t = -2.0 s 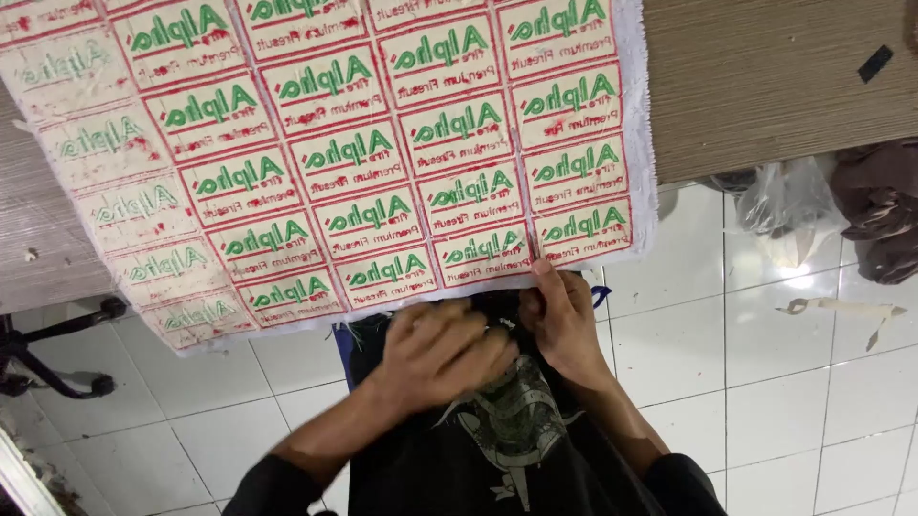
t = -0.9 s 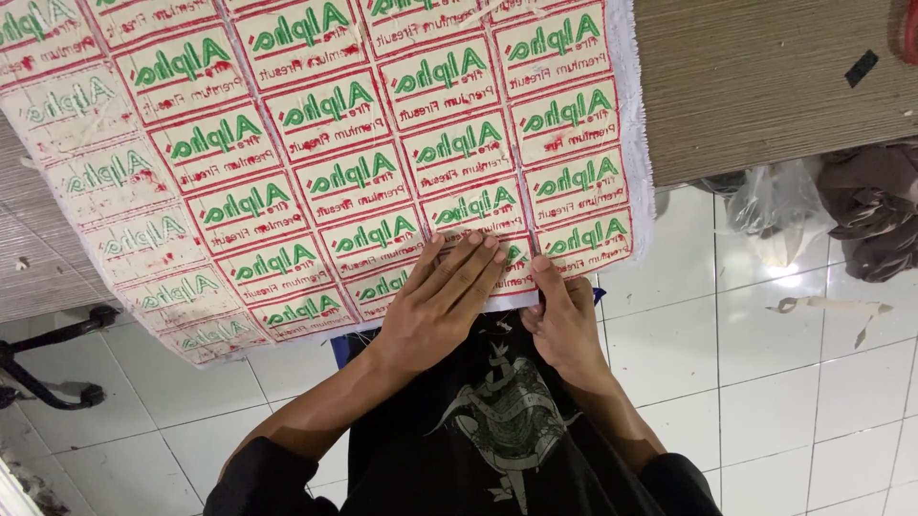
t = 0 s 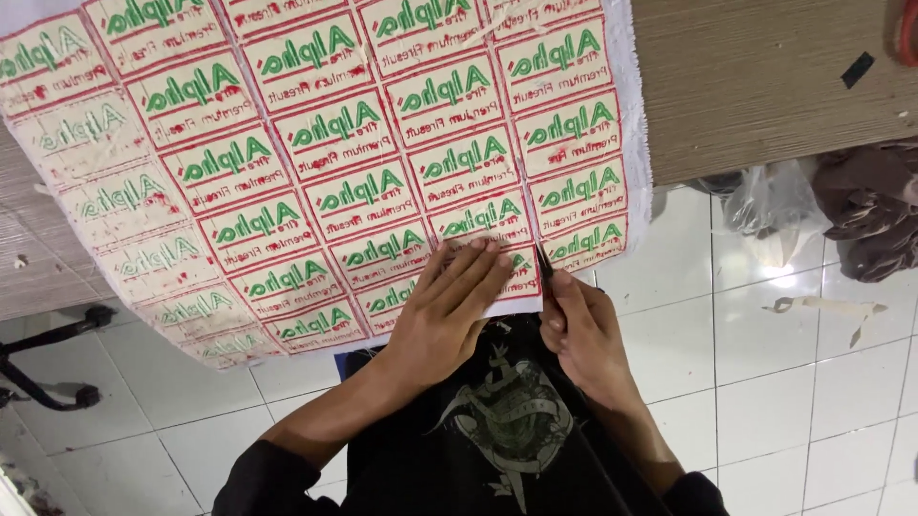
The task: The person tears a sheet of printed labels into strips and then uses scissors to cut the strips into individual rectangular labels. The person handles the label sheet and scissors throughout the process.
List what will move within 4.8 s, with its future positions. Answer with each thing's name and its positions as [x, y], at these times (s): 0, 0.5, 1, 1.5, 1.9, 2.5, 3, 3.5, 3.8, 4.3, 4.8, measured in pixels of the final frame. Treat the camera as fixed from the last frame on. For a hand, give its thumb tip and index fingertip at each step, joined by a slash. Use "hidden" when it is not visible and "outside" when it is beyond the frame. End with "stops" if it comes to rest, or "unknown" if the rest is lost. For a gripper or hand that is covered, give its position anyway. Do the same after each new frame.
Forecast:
large sheet of red and green Alpha labels: [341, 161] [338, 162] [331, 158] [332, 153] [331, 150] [330, 153] [329, 151] [327, 153] [326, 153] [328, 142] [339, 136]
small thread snips: [548, 278] [545, 263] [541, 245] [541, 242] [539, 232] [535, 219] [535, 217] [533, 210] [530, 198] [527, 194] [534, 219]
left hand: [497, 301]/[513, 258] [504, 305]/[516, 259] [502, 307]/[516, 259] [499, 306]/[514, 259] [498, 305]/[514, 257] [484, 305]/[502, 262] [480, 305]/[500, 260] [477, 303]/[499, 258] [480, 306]/[497, 259] [485, 312]/[504, 261] [447, 181]/[432, 116]
right hand: [562, 264]/[548, 307] [546, 242]/[524, 284] [542, 225]/[510, 255] [542, 218]/[512, 252] [542, 221]/[510, 246] [539, 210]/[504, 219] [539, 209]/[503, 214] [535, 201]/[500, 209] [532, 188]/[500, 212] [530, 187]/[506, 215] [536, 213]/[510, 233]

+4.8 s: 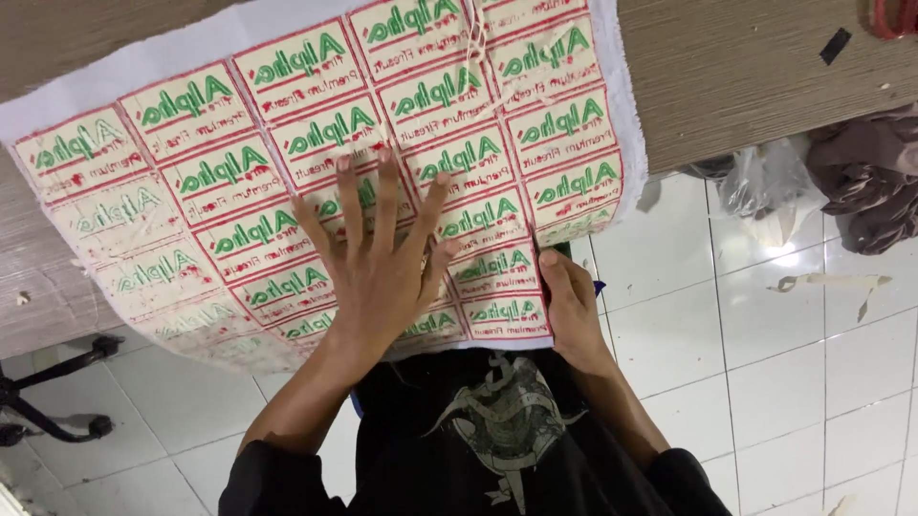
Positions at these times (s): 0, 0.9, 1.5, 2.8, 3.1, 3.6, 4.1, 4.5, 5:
small thread snips: [544, 261] [537, 250] [537, 249] [526, 216] [527, 212] [525, 206] [523, 192] [518, 179] [512, 169]
left hand: [460, 232]/[446, 177] [456, 228]/[447, 175] [454, 228]/[448, 178] [455, 231]/[446, 182] [455, 228]/[448, 181] [453, 229]/[447, 183] [451, 228]/[443, 179] [445, 225]/[442, 179] [418, 222]/[438, 182]
right hand: [545, 256]/[520, 273] [541, 247]/[520, 265] [541, 243]/[510, 247] [530, 209]/[532, 255] [529, 209]/[519, 250] [526, 206]/[520, 247] [525, 187]/[522, 235] [520, 175]/[522, 224] [514, 166]/[490, 201]

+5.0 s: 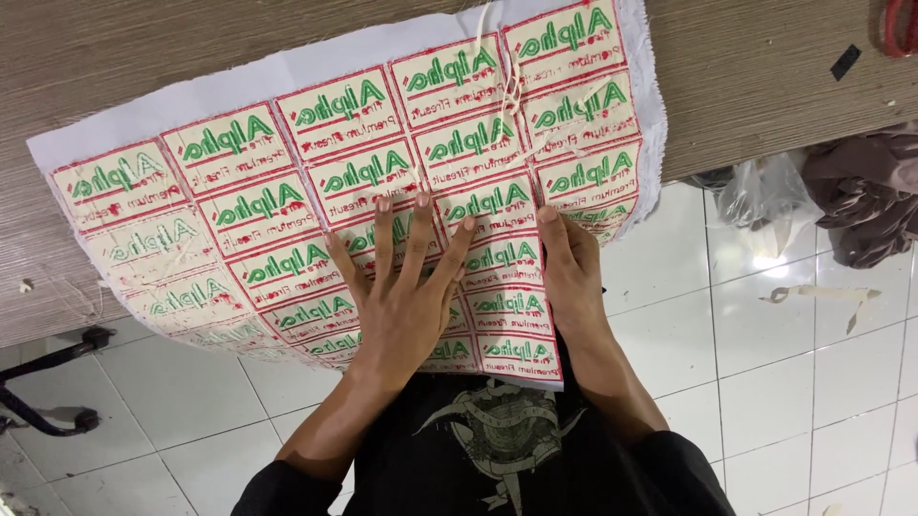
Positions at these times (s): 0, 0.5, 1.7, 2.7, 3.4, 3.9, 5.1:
large sheet of red and green Alpha labels: [379, 222] [380, 224] [382, 222] [398, 223] [382, 218] [382, 216] [373, 212]
small thread snips: [542, 211] [541, 203] [545, 204] [540, 201] [542, 192] [540, 191] [530, 164]
left hand: [445, 253]/[470, 219] [408, 259]/[471, 224] [458, 257]/[451, 215] [499, 175]/[495, 101] [492, 159]/[495, 97] [491, 157]/[497, 94] [492, 160]/[476, 92]
right hand: [545, 209]/[517, 237] [542, 203]/[554, 251] [549, 199]/[555, 256] [545, 198]/[564, 251] [545, 189]/[557, 240] [542, 187]/[555, 238] [533, 157]/[553, 209]

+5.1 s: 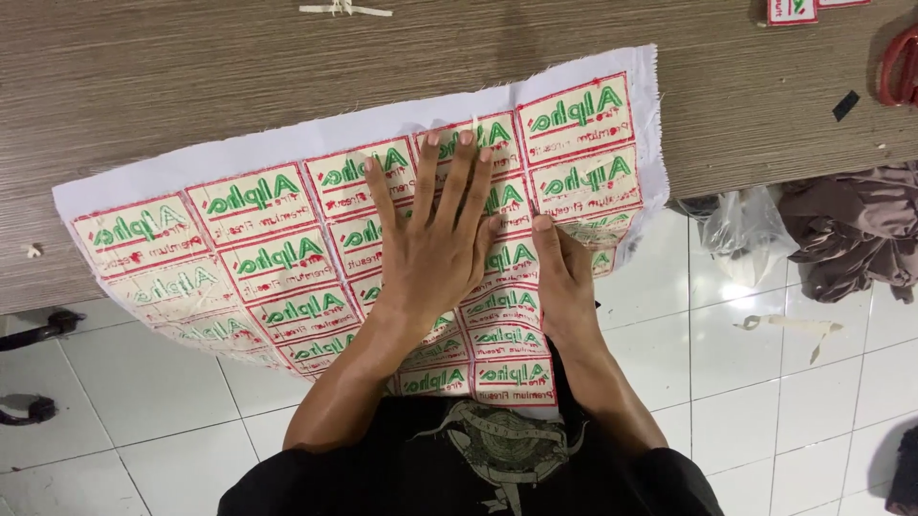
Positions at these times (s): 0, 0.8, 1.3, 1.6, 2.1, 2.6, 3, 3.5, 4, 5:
large sheet of red and green Alpha labels: [387, 258] [385, 255] [383, 254] [383, 253] [380, 253] [377, 252] [378, 253] [375, 253] [390, 251] [379, 236]
small thread snips: [538, 219] [538, 215] [539, 214] [541, 222] [538, 203] [537, 202] [536, 196] [537, 195] [550, 211] [528, 180]
left hand: [502, 213]/[491, 151] [506, 210]/[491, 148] [507, 210]/[493, 149] [522, 220]/[493, 148] [533, 241]/[492, 154] [534, 244]/[492, 152] [517, 215]/[495, 151] [503, 182]/[471, 121] [529, 199]/[478, 117] [499, 139]/[450, 155]
right hand: [542, 214]/[557, 262] [543, 214]/[559, 261] [542, 211]/[559, 259] [548, 219]/[525, 256] [543, 197]/[552, 249] [540, 195]/[553, 243] [538, 188]/[557, 238] [540, 189]/[517, 196] [562, 207]/[523, 223] [535, 175]/[550, 224]

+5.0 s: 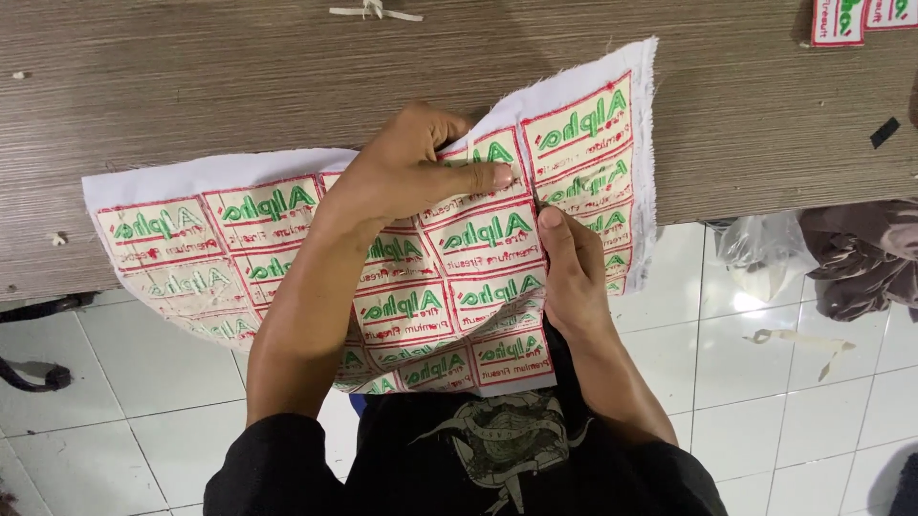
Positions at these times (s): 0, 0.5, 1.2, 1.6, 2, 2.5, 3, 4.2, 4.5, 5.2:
large sheet of red and green Alpha labels: [390, 261] [390, 261] [389, 260] [393, 260] [393, 260] [389, 262] [389, 262] [382, 262] [378, 262] [332, 255]
small thread snips: [542, 215] [540, 210] [536, 201] [536, 193] [535, 186] [534, 173] [532, 166] [534, 170] [529, 158] [601, 167]
left hand: [517, 176]/[467, 188] [509, 175]/[496, 173] [509, 177]/[497, 170] [501, 179]/[491, 174] [500, 175]/[488, 174] [508, 176]/[496, 180] [502, 175]/[487, 178] [495, 143]/[488, 168] [498, 145]/[497, 169] [458, 116]/[447, 101]
right hand: [549, 212]/[559, 260] [552, 206]/[539, 255] [550, 197]/[536, 246] [541, 187]/[523, 236] [541, 177]/[519, 228] [546, 168]/[517, 206] [543, 159]/[509, 197] [546, 166]/[533, 218] [538, 153]/[518, 205] [588, 174]/[571, 195]

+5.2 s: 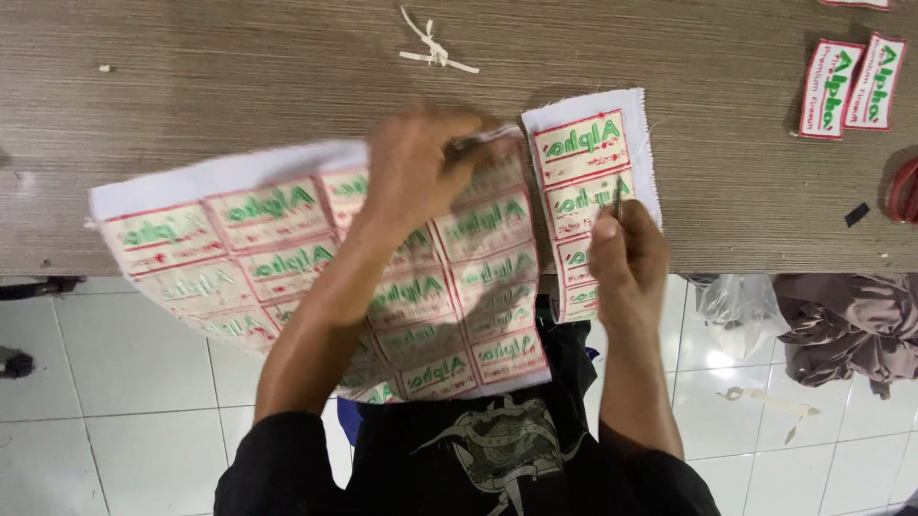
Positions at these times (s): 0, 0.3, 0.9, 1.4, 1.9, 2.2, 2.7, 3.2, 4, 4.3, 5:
large sheet of red and green Alpha labels: [366, 265] [347, 249] [315, 291] [331, 298] [331, 259] [329, 277] [341, 311] [347, 314] [343, 295] [347, 296] [343, 287]
single-column strip of Alpha labels: [591, 229] [609, 224] [661, 327] [686, 364] [664, 394] stops
small thread snips: [617, 212] [640, 178] [618, 340] [558, 394] [513, 436] [505, 424] [510, 429] [511, 428] [510, 421] [512, 419] [507, 414]
left hand: [496, 155]/[488, 141] [398, 101]/[393, 41] [482, 250]/[442, 180] [518, 384]/[508, 312] [447, 392]/[446, 362] [468, 390]/[458, 373] [481, 414]/[470, 416] [487, 420]/[473, 425] [483, 411]/[476, 400] stops
right hand: [606, 217]/[588, 234] [636, 186]/[617, 222] [619, 346]/[599, 335] [618, 413]/[598, 411] [530, 441]/[497, 448] [517, 426]/[489, 440] [522, 425]/[494, 453] [519, 425]/[492, 454] [519, 419]/[495, 447] stops

